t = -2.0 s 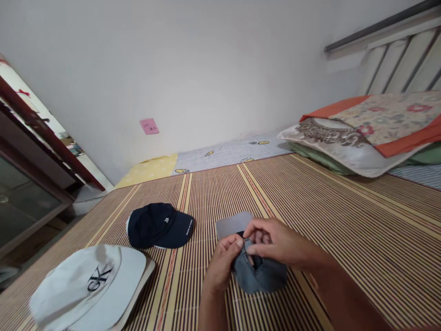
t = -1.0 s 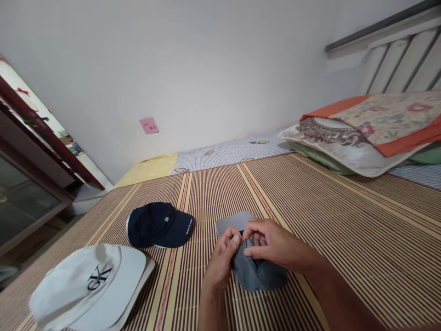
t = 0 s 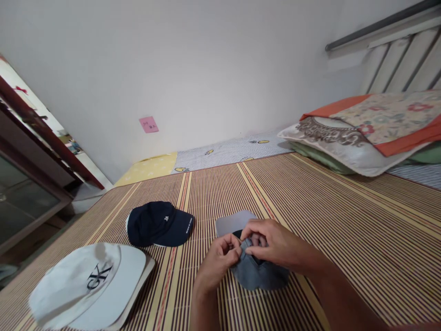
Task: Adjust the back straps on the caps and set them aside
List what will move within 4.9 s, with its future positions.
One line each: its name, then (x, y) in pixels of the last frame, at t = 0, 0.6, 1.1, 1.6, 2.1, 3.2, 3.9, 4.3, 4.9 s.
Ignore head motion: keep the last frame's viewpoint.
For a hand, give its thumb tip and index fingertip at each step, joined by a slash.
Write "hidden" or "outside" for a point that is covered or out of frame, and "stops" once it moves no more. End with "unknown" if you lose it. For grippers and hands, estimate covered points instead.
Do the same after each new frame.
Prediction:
left hand: (243, 250)/(236, 254) (237, 246)/(232, 244) (240, 249)/(239, 246) (237, 247)/(233, 247) (232, 247)/(231, 247) (235, 239)/(232, 253) (233, 248)/(229, 244) (231, 242)/(226, 251) (236, 245)/(236, 247)
right hand: (253, 251)/(244, 245) (251, 247)/(240, 241) (254, 243)/(251, 243) (256, 240)/(255, 242) (258, 244)/(256, 246) (249, 252)/(242, 248) (250, 252)/(238, 244) (243, 249)/(230, 245) (243, 246)/(233, 242)

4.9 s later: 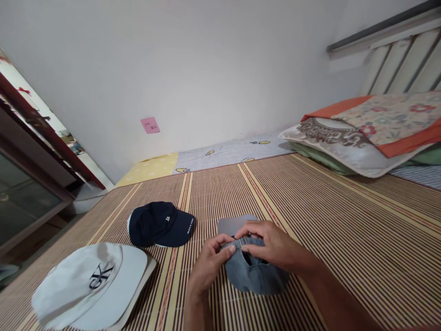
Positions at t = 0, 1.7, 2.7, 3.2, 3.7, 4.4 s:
gray "Always" baseball cap: (252, 262) (257, 265) (250, 256) (251, 257) (255, 254) (254, 253)
left hand: (237, 245)/(237, 248) (193, 251)/(210, 245) (208, 230)/(218, 223) (208, 230)/(224, 221) (208, 234)/(215, 225) (211, 229)/(227, 223)
right hand: (245, 247)/(235, 242) (281, 212)/(251, 218) (270, 204)/(255, 212) (268, 217)/(254, 220) (268, 205)/(254, 210) (269, 205)/(253, 205)

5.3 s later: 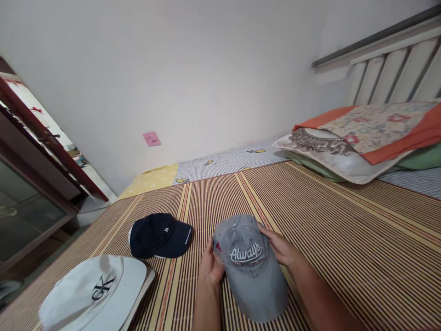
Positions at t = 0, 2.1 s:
gray "Always" baseball cap: (249, 264) (254, 252)
left hand: (214, 237)/(222, 232) (228, 246)/(229, 236)

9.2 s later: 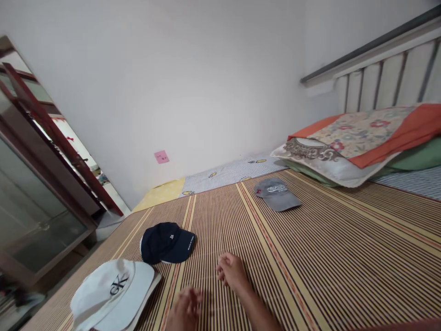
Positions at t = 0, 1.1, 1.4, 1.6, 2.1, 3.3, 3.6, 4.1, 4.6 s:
navy blue baseball cap: (167, 244) (162, 238) (190, 222) (212, 221) (222, 227) (222, 276) (223, 276) (227, 276) (227, 277)
left hand: (192, 286)/(192, 282) (178, 249)/(175, 249) (202, 250)/(198, 250) (218, 253)/(212, 249) (223, 252)/(219, 241) (206, 270)/(204, 257) (200, 266)/(202, 253) (205, 268)/(206, 251) (204, 262)/(204, 250)
right hand: (217, 258)/(218, 263) (215, 254)/(217, 259) (232, 235)/(225, 245) (244, 229)/(232, 231) (246, 231)/(238, 228) (238, 255)/(230, 245) (237, 257)/(231, 245) (248, 254)/(241, 245) (247, 253)/(242, 245)

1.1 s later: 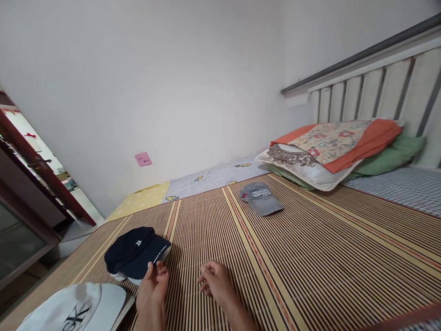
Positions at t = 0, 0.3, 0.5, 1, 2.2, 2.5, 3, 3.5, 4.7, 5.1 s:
navy blue baseball cap: (137, 254) (171, 233) (195, 231) (206, 237) (205, 295) (206, 295) (210, 295) (209, 296) stops
left hand: (157, 265)/(153, 265) (183, 264)/(179, 265) (201, 266)/(195, 263) (206, 265)/(203, 252) (186, 290)/(184, 274) (180, 285)/(184, 268) (186, 287)/(187, 266) (184, 280)/(185, 265) (185, 276)/(187, 262) (185, 276)/(188, 261)
right hand: (198, 267)/(200, 272) (217, 245)/(209, 255) (229, 237)/(217, 240) (231, 240)/(223, 236) (222, 269)/(214, 257) (221, 271)/(215, 257) (233, 266)/(226, 257) stops

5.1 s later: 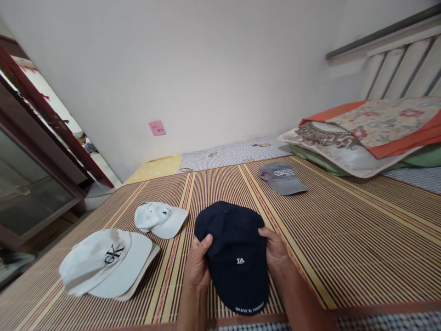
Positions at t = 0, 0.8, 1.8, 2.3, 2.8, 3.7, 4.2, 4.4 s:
navy blue baseball cap: (234, 254) (228, 253) (235, 259) (236, 260) (230, 262) (233, 271) (235, 271) (229, 258)
left hand: (212, 234)/(212, 222) (197, 248)/(196, 225) (198, 238)/(203, 225) (203, 238)/(205, 228) (194, 249)/(193, 229) (195, 246)/(197, 238) (193, 246)/(202, 234) (193, 238)/(195, 223)
right hand: (254, 231)/(250, 224) (258, 219)/(247, 215) (260, 221)/(253, 221) unknown

